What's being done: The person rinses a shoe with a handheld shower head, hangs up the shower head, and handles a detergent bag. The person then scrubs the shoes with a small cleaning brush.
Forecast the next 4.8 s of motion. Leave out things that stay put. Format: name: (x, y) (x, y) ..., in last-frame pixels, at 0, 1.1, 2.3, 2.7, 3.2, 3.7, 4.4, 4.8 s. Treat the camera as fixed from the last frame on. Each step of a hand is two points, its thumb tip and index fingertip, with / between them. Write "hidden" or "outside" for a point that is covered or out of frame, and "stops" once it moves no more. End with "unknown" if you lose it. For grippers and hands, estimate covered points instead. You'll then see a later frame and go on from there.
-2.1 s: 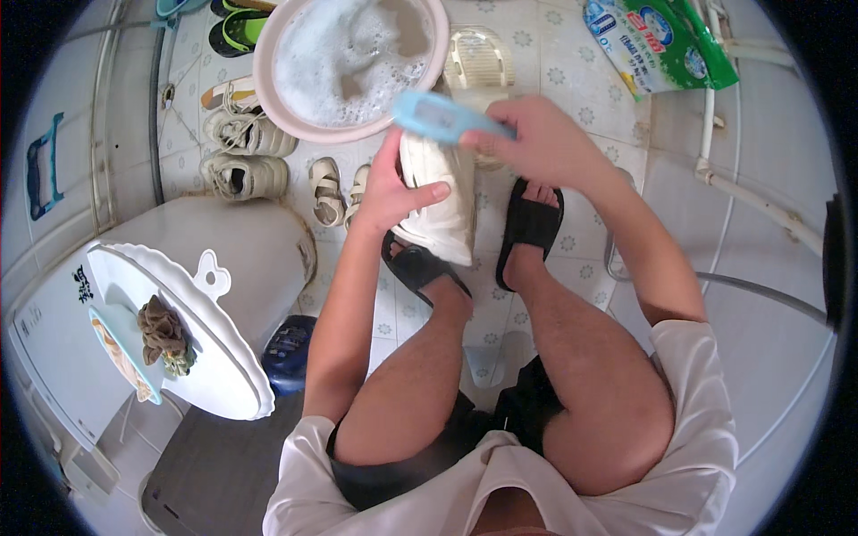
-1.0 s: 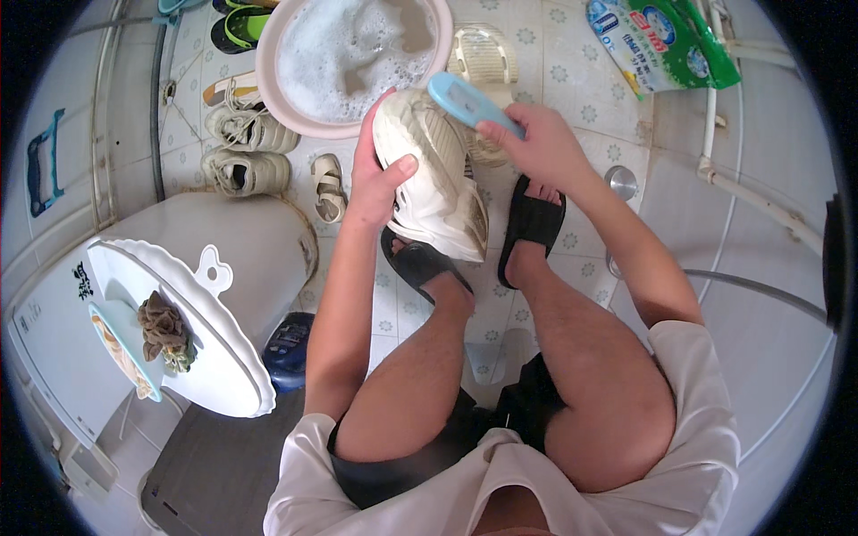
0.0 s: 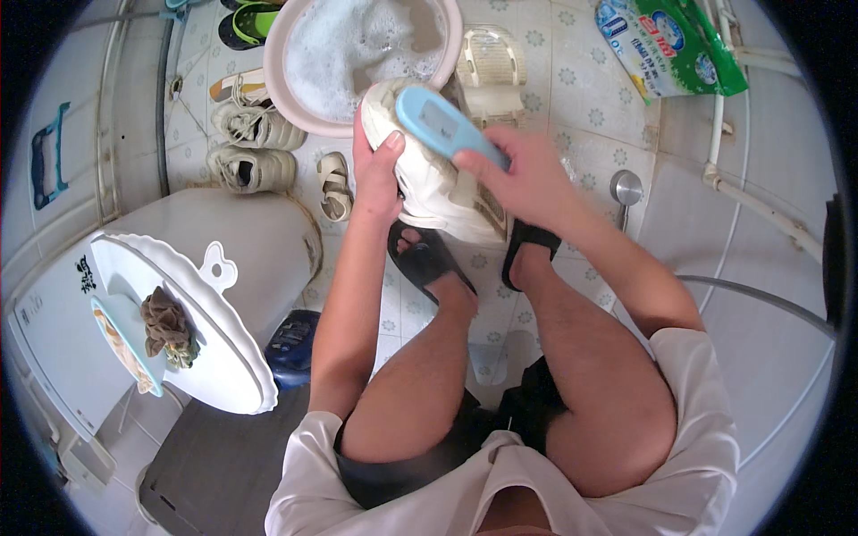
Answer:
white chunky sneaker: (432, 172) (432, 177) (440, 180) (442, 182) (433, 184) (411, 175) stops
light blue cleaning brush: (452, 131) (458, 144) (444, 118) (442, 114) (444, 96) (391, 67) (417, 44) (463, 50)
left hand: (404, 132)/(382, 91) (404, 132)/(388, 95) (408, 137)/(390, 100) (408, 135)/(393, 97) (406, 148)/(383, 107) (372, 142)/(361, 108) stops
right hand: (458, 152)/(486, 150) (465, 171)/(491, 166) (451, 147)/(487, 133) (448, 142)/(482, 135) (450, 120)/(484, 108) (415, 70)/(417, 61) (423, 51)/(425, 44) (474, 63)/(475, 33)

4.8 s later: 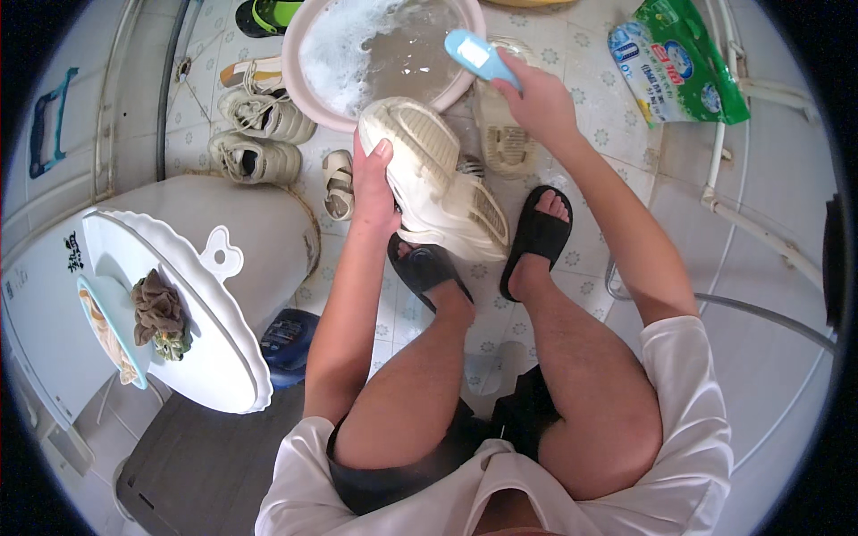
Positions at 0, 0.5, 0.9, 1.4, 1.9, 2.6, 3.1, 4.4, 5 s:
white chunky sneaker: (432, 181) (439, 174) (457, 176) (464, 179) (447, 172) (451, 173) (451, 175) (434, 163) (449, 171)
light blue cleaning brush: (485, 63) (488, 92) (495, 131) (509, 116) (481, 148) (475, 139) (499, 135) (494, 150) (466, 141)
left hand: (386, 142)/(386, 113) (399, 131)/(388, 102) (407, 130)/(419, 101) (424, 140)/(427, 102) (394, 138)/(408, 99) (407, 151)/(403, 94) (383, 153)/(395, 97) (334, 122)/(379, 87) (434, 161)/(416, 106)
right hand: (495, 77)/(498, 47) (508, 129)/(499, 97) (505, 164)/(497, 122) (514, 142)/(507, 105) (499, 181)/(486, 135) (503, 169)/(483, 128) (512, 161)/(498, 128) (508, 179)/(493, 140) (486, 178)/(469, 133)

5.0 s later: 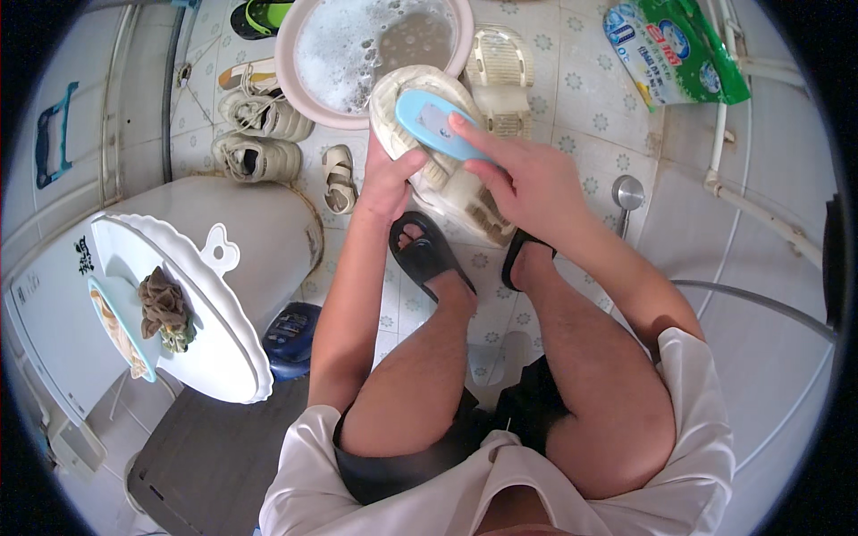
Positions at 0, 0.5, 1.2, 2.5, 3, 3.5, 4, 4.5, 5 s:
white chunky sneaker: (440, 161) (453, 180) (450, 188) (430, 177) (438, 163) (430, 158) (435, 152) (458, 167) (412, 128)
light blue cleaning brush: (452, 130) (459, 91) (442, 135) (476, 131) (494, 112) (464, 146) (475, 126) (474, 101) (483, 143)
left hand: (422, 151)/(407, 98) (448, 160)/(428, 96) (458, 168)/(425, 100) (463, 176)/(424, 100) (388, 127)/(407, 94) (374, 122)/(396, 96) (377, 135)/(384, 99) (417, 137)/(403, 96) (380, 123)/(341, 81)
right hand: (474, 166)/(453, 122) (480, 120)/(459, 80) (475, 154)/(455, 117) (499, 158)/(478, 122) (511, 138)/(499, 114) (491, 167)/(475, 132) (492, 164)/(480, 132) (495, 132)/(483, 98) (505, 174)/(488, 135)

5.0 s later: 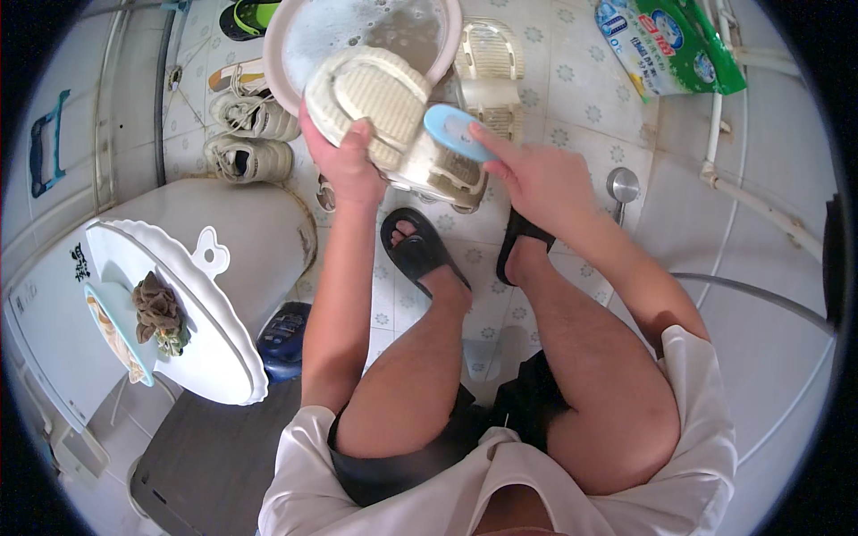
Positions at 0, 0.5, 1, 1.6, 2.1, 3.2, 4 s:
white chunky sneaker: (395, 125) (404, 127) (405, 117) (418, 118) (409, 115) (420, 124) (431, 125)
light blue cleaning brush: (469, 137) (480, 126) (449, 145) (473, 127) (460, 110) (489, 124) (483, 112)
left hand: (362, 120)/(323, 80) (359, 116)/(316, 89) (375, 105)/(341, 95) (421, 134)/(401, 119) (406, 128)/(406, 112) (368, 126)/(420, 114) (373, 127)/(423, 110)
right hand: (493, 168)/(474, 128) (496, 159)/(479, 119) (469, 169)/(449, 136) (479, 135)/(471, 128) (472, 127)/(493, 150) (507, 143)/(519, 137) (499, 128)/(523, 126)

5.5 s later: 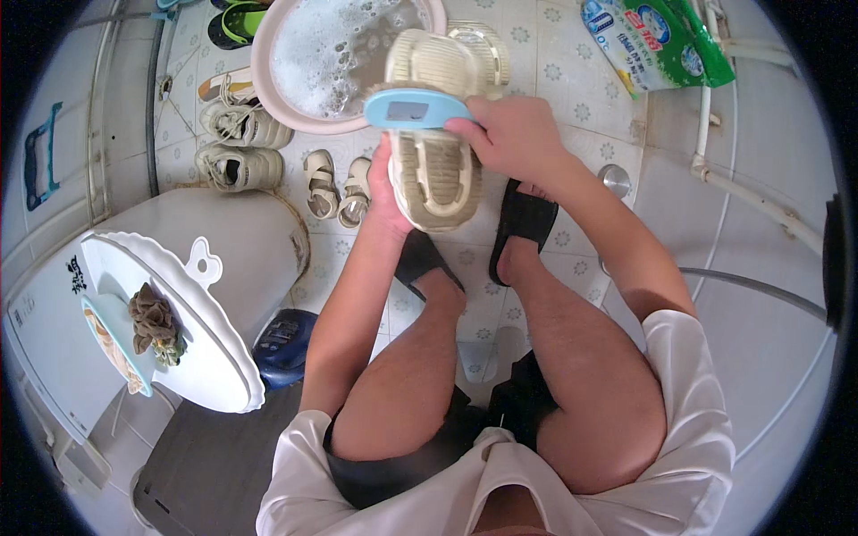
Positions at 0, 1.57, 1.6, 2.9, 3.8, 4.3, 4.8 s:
white chunky sneaker: (433, 131) (399, 94) (391, 95) (382, 93) (381, 98) (369, 97) (365, 96)
light blue cleaning brush: (429, 111) (475, 110) (461, 119) (449, 121) (453, 115) (453, 108) (460, 141)
left hand: (376, 131)/(422, 120) (412, 129)/(397, 109) (412, 128)/(397, 108) (407, 130)/(394, 110) (397, 131)/(391, 112) (381, 129)/(388, 113) (374, 129)/(381, 113)
right hand: (457, 125)/(484, 126) (465, 140)/(491, 162) (466, 138)/(493, 162) (455, 139)/(479, 166) (456, 136)/(486, 155) (457, 124)/(481, 152) (458, 156)/(485, 173)

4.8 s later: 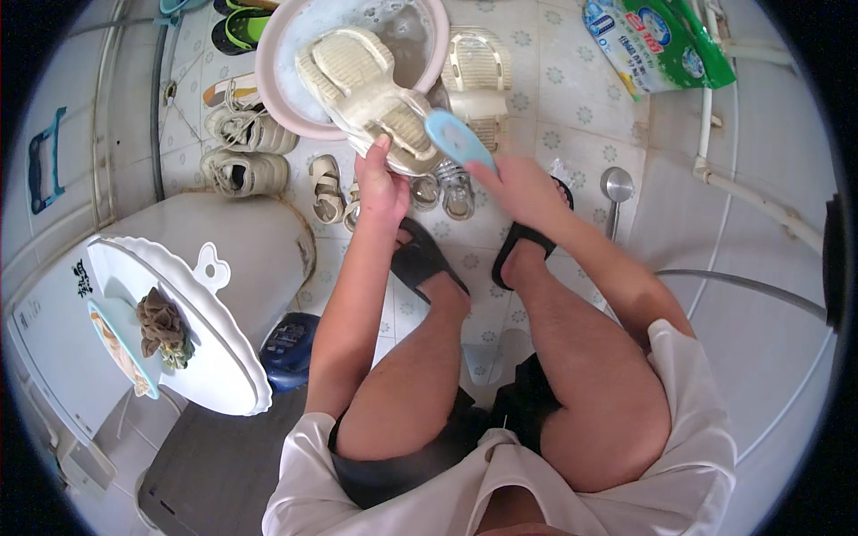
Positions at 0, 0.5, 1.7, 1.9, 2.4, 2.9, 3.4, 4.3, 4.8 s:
white chunky sneaker: (369, 102) (376, 103) (399, 104) (395, 104) (395, 102) (404, 108) (401, 106) (389, 104) (397, 102)
light blue cleaning brush: (464, 146) (475, 152) (453, 106) (434, 146) (440, 146) (422, 118) (413, 121) (442, 158) (464, 159)
left hand: (378, 134)/(385, 119) (396, 139)/(401, 121) (376, 136)/(403, 121) (374, 133)/(402, 120) (376, 132)/(404, 122) (370, 134)/(410, 128) (364, 132)/(406, 117) (349, 130)/(394, 114) (358, 123)/(403, 107)
right hand: (462, 160)/(488, 177) (477, 169)/(501, 187) (455, 129)/(480, 154) (438, 168)/(466, 184) (445, 172)/(473, 183) (428, 144)/(463, 146) (417, 151)/(456, 152) (447, 188)/(482, 181) (468, 185)/(498, 168)

